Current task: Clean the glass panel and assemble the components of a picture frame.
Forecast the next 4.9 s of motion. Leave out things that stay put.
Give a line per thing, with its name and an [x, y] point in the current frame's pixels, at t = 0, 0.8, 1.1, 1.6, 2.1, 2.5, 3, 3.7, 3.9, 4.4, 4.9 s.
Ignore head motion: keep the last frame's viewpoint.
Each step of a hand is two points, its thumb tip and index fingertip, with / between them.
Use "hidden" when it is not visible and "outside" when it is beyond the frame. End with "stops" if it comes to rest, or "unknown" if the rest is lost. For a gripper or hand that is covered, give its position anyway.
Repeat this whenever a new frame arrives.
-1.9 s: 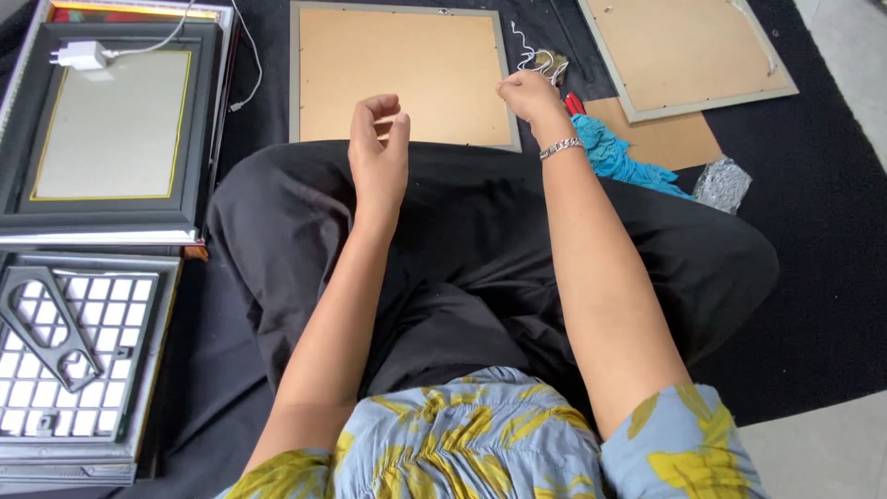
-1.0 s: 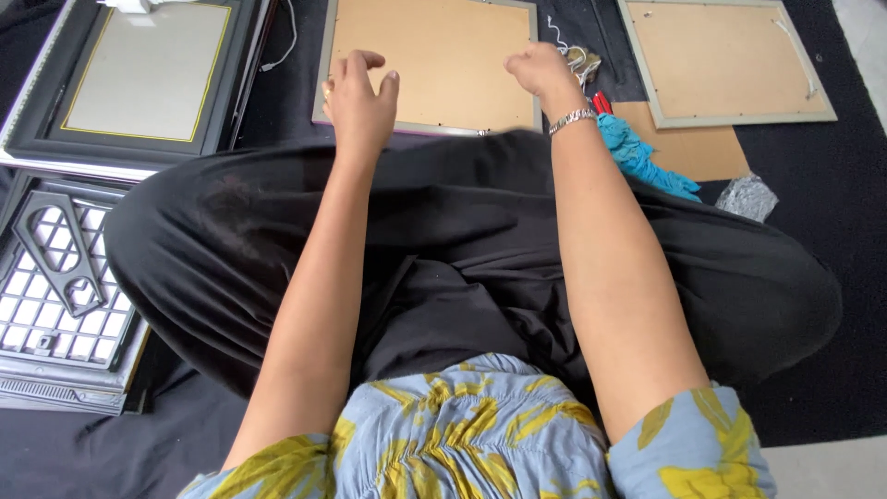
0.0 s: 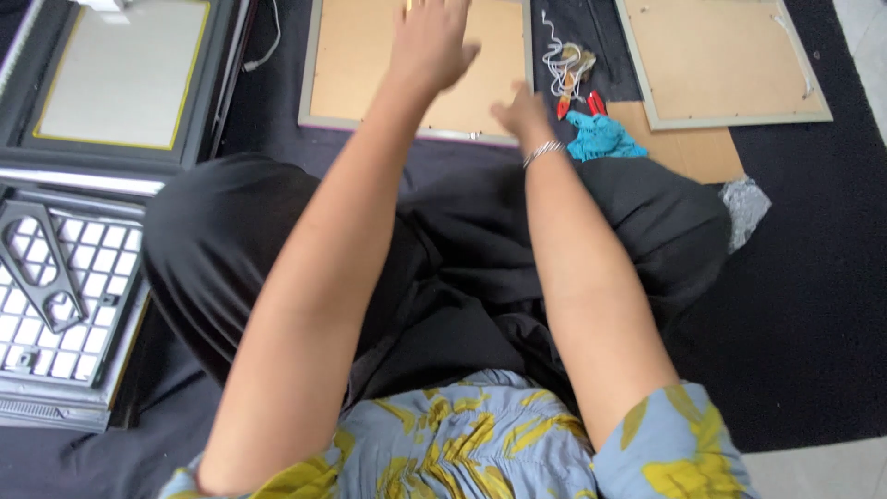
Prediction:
gray picture frame with brown backing: [416, 58] [416, 58] [416, 58] [416, 58] [416, 58] [422, 61] [425, 69] [436, 62] stops
right hand: [492, 101]/[514, 77] [514, 142]/[534, 127] [463, 138]/[467, 152] [459, 191]/[471, 197] [480, 164]/[481, 171] [529, 146]/[535, 147] [534, 137]/[543, 145] [534, 149]/[548, 149] [536, 149]/[550, 148] [546, 144]/[552, 146] [563, 125]/[584, 116]

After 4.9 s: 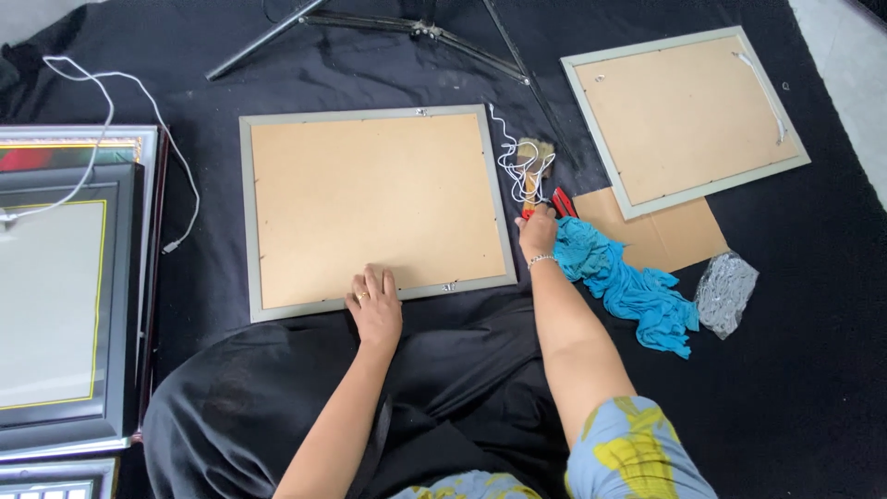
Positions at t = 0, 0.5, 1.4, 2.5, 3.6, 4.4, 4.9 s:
paintbrush with red-tipped wooden handle: [532, 177] [543, 183] [488, 233] [338, 281] [507, 241] [484, 110] [482, 126]
tangled white string: [524, 166] [535, 156] [542, 173] stops
left hand: [398, 309]/[384, 275] [397, 306]/[384, 274] [339, 259]/[320, 243] [256, 268]/[246, 262] [276, 264]/[246, 248] [289, 262]/[236, 237] [288, 263]/[237, 239]
right hand: [521, 219]/[542, 209] [580, 188]/[566, 201] [468, 229]/[480, 228] [339, 283]/[341, 267] [500, 223]/[508, 226] [481, 98]/[486, 98] [494, 118]/[496, 123]

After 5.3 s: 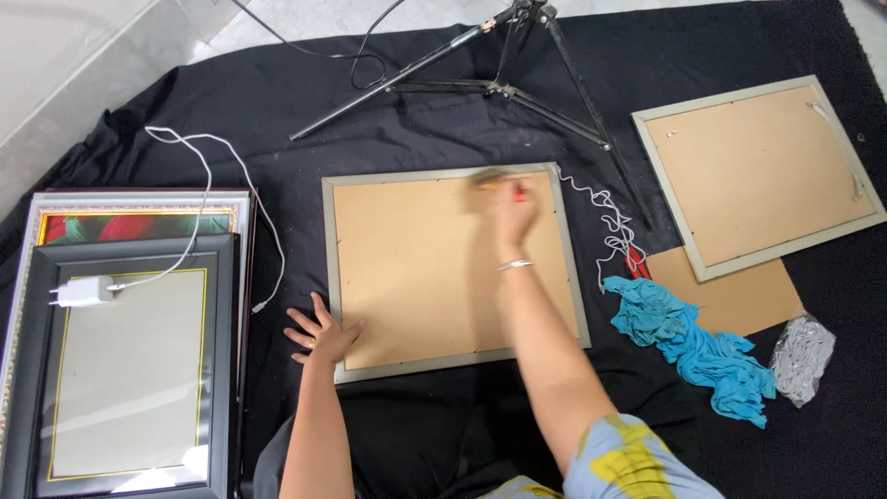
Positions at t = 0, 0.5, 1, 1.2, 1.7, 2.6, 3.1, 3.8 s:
paintbrush with red-tipped wooden handle: [499, 184] [366, 197] [405, 199] [331, 200] [369, 307] [341, 186] [572, 164] [510, 172]
left hand: [363, 319]/[313, 295] [361, 313]/[311, 292] [356, 305]/[310, 290] [345, 301]/[313, 289] [331, 296]/[314, 288] [338, 294]/[317, 287] stops
right hand: [507, 183]/[505, 186] [362, 193]/[371, 195] [391, 205]/[399, 203] [337, 205]/[345, 195] [378, 296]/[371, 292] [352, 175]/[356, 168] [568, 160]/[571, 157] [519, 166]/[523, 163]

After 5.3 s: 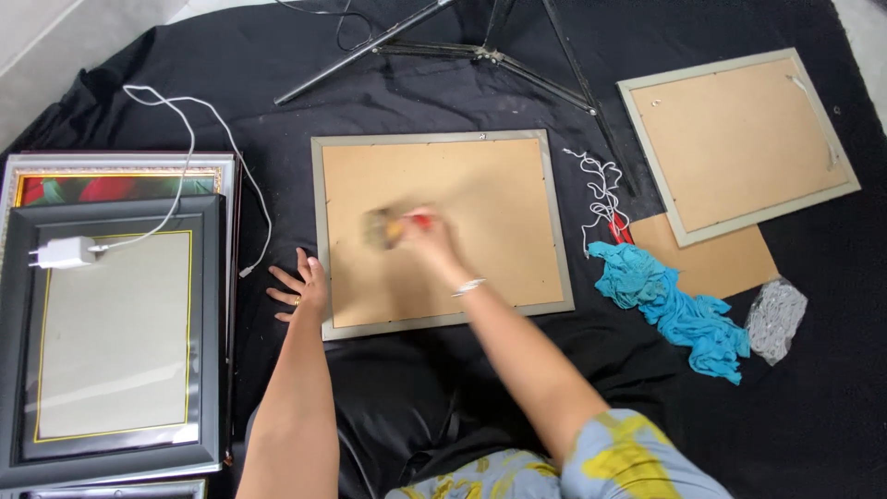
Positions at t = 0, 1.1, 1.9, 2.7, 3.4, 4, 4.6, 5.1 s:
paintbrush with red-tipped wooden handle: [395, 226] [604, 235] [575, 254] [527, 276] [442, 293] [591, 276] [581, 282] [608, 243]
left hand: [313, 259]/[298, 253] [308, 258]/[296, 250] [307, 258]/[298, 251] [308, 254]/[299, 248] [309, 249]/[298, 244] [423, 270]/[395, 250] [473, 330]/[453, 304] [477, 339]/[465, 316]
right hand: [407, 219]/[410, 212] [591, 234]/[592, 232] [574, 246]/[577, 241] [530, 265]/[535, 262] [450, 283]/[448, 277] [593, 268]/[590, 263] [585, 279]/[588, 272] [590, 262]/[587, 252]

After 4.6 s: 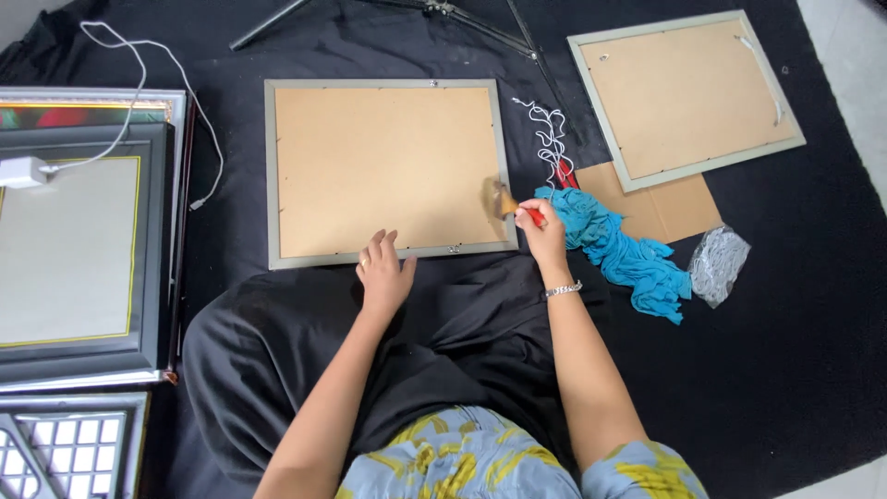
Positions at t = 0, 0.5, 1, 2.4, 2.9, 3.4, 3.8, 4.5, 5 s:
paintbrush with red-tipped wooden handle: [509, 204] [537, 170] [530, 193] stops
red utility knife: [565, 175] [565, 175] [565, 175] [562, 175] [504, 190] [450, 197] stops
left hand: [413, 260]/[393, 234] [422, 275]/[410, 252] [407, 276]/[391, 242] [405, 260]/[395, 236] [411, 262]/[390, 233] [422, 247]/[388, 216] [421, 241]/[388, 213] [423, 240]/[390, 212] [422, 248]/[392, 218]
right hand: [521, 209]/[523, 202] [531, 199]/[526, 188] [520, 214]/[527, 205] [565, 175]/[567, 170] [509, 206]/[514, 187] [475, 174]/[477, 167] [490, 132]/[501, 133] [497, 131]/[503, 130] [513, 182]/[513, 183]

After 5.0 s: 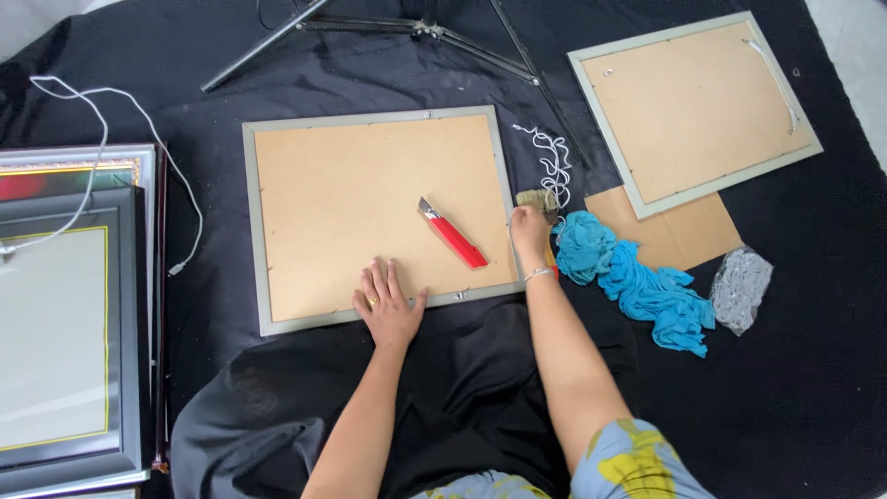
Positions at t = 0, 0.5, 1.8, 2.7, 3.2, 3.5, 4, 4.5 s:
left hand: [425, 294]/[391, 263] [413, 314]/[399, 292] [415, 311]/[408, 300] [286, 302]/[274, 293] [277, 281]/[258, 276] [273, 276]/[255, 275] stops
right hand: [517, 210]/[517, 209] [507, 222]/[516, 220] [475, 295]/[469, 283] [444, 307]/[442, 285] [339, 323]/[335, 310] [337, 322]/[332, 317] [328, 327]/[332, 307] [328, 311]/[332, 308]

